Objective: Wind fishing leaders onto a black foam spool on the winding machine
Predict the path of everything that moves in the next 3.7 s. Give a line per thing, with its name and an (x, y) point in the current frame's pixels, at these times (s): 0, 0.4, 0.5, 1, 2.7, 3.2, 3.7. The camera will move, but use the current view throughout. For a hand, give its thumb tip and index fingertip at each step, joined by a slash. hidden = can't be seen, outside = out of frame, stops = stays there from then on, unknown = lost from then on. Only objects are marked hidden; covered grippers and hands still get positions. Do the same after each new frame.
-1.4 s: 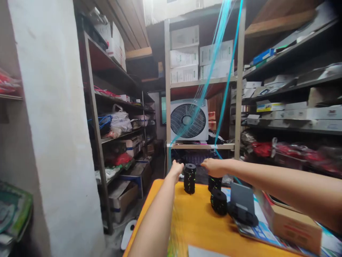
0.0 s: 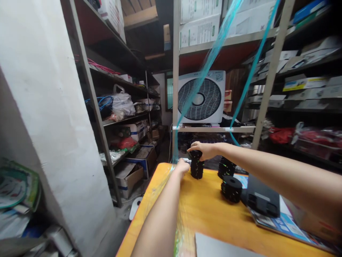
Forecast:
stack of black foam spools: (197, 165) (200, 164) (203, 164) (214, 165) hidden hidden hidden
right hand: (193, 157)/(189, 152) (196, 157)/(194, 153) (199, 156)/(197, 153) (206, 151)/(204, 147) unknown

